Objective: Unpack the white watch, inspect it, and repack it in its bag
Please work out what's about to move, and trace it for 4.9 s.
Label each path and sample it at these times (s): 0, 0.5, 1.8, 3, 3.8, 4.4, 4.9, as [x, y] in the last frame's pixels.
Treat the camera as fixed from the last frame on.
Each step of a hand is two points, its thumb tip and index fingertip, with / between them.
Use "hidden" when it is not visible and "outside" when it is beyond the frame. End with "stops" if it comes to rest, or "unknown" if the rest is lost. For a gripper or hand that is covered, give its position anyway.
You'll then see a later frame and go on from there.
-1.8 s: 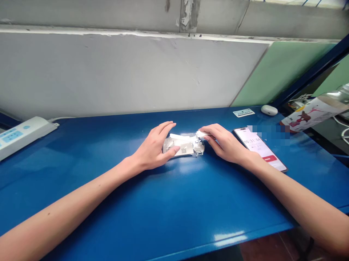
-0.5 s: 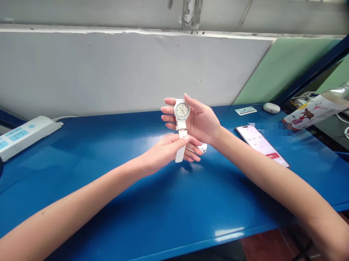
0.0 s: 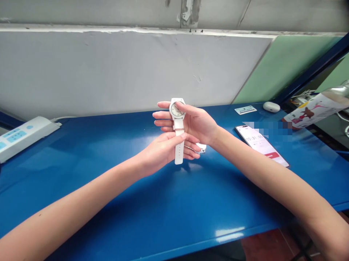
white wristwatch: [178, 116] [180, 116] [179, 119] [189, 111] [174, 121] [185, 128] [184, 126]
left hand: [194, 134]/[199, 143] [191, 134]/[200, 146] [191, 134]/[194, 138] [206, 168]/[211, 147] [192, 134]/[192, 141] [202, 143]/[204, 150] [196, 138]/[198, 148]
right hand: [174, 101]/[159, 106] [178, 95]/[164, 108] [173, 101]/[174, 110] [191, 93]/[177, 96] [167, 106]/[163, 116] [172, 100]/[160, 111] [175, 97]/[165, 108]

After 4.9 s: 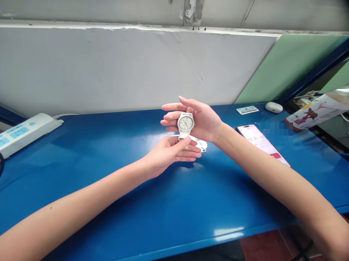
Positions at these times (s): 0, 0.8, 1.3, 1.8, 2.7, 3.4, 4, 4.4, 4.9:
white wristwatch: [185, 125] [181, 116] [192, 137] [207, 134] [195, 137] hidden hidden hidden hidden
left hand: [197, 137]/[199, 147] [185, 130]/[186, 133] [183, 145]/[189, 130] [185, 152]/[186, 135] stops
right hand: [176, 96]/[166, 107] [190, 99]/[185, 113] [198, 134]/[194, 134] [215, 130]/[210, 130] [204, 134]/[201, 135] [197, 147]/[191, 138] [202, 138]/[196, 132] [204, 135]/[199, 134] [195, 151]/[189, 141]

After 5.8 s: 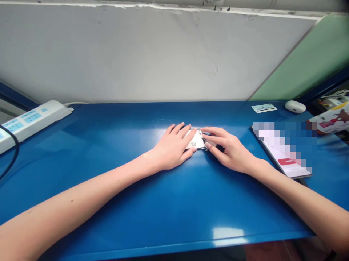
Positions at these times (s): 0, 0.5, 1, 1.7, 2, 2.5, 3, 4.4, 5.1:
left hand: [195, 149]/[196, 131] [195, 148]/[195, 131] [195, 148]/[194, 132] [195, 148]/[197, 133] [196, 148]/[197, 131] [197, 149]/[193, 130] [200, 150]/[200, 131] [195, 156]/[197, 129] [200, 155]/[193, 127]
right hand: [207, 145]/[199, 139] [207, 148]/[198, 141] [208, 148]/[195, 141] [210, 148]/[194, 143] [205, 145]/[194, 142] [203, 146]/[197, 129] [212, 136]/[204, 130] [205, 151]/[202, 127] [206, 154]/[203, 124]

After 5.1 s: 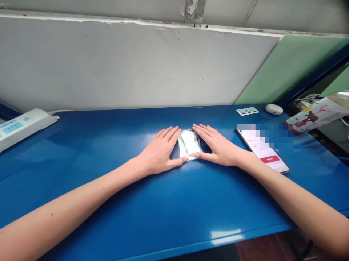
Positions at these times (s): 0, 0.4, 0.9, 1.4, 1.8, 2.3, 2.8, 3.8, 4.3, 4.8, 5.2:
clear plastic bag with white card: [189, 145] [189, 146] [189, 145] [189, 144] [186, 140] [185, 144] [185, 144] [188, 141] [188, 141] [190, 140] [190, 135]
left hand: [188, 159]/[182, 132] [187, 160]/[182, 132] [187, 160]/[182, 133] [186, 157]/[181, 129] [184, 150]/[180, 130] [184, 159]/[184, 132] [182, 157]/[182, 132] [183, 156]/[177, 132] [182, 153]/[176, 130] [183, 150]/[177, 132] [182, 149]/[179, 132]
right hand: [194, 158]/[191, 129] [194, 157]/[190, 129] [194, 157]/[191, 129] [195, 154]/[191, 128] [196, 146]/[196, 135] [197, 151]/[190, 129] [196, 153]/[191, 131] [199, 148]/[196, 128] [198, 152]/[195, 130] [200, 152]/[194, 130] [204, 135]/[200, 134]

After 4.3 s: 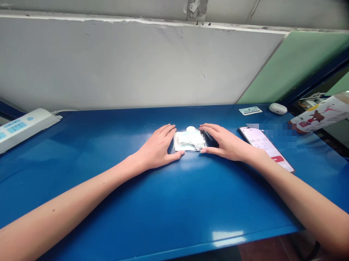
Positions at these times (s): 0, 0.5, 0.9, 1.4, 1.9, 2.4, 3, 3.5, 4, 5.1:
right hand: [201, 151]/[197, 129] [202, 152]/[196, 129] [207, 135]/[202, 134] [204, 137]/[199, 131] [201, 149]/[197, 130] [200, 150]/[198, 129] [199, 152]/[198, 128] [201, 140]/[194, 131] [203, 137]/[191, 128] [200, 143]/[194, 139]

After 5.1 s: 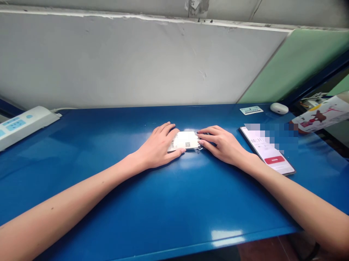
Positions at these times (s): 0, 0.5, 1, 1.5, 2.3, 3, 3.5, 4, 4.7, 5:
white wristwatch: hidden hidden hidden hidden [195, 135] [204, 138] [206, 128] [209, 119] [204, 125] [205, 126]
left hand: [184, 151]/[180, 132] [184, 149]/[182, 134] [185, 152]/[182, 133] [184, 150]/[181, 131] [182, 146]/[179, 129] [183, 149]/[181, 132] [182, 147]/[179, 133] [182, 149]/[179, 132] [183, 146]/[181, 130] [181, 145]/[176, 124]
right hand: [200, 142]/[194, 139] [199, 146]/[194, 138] [199, 146]/[196, 144] [203, 144]/[199, 139] [206, 141]/[203, 132] [203, 144]/[198, 135] [209, 132]/[205, 126] [215, 125]/[212, 117] [213, 130]/[208, 121] [214, 130]/[208, 121]

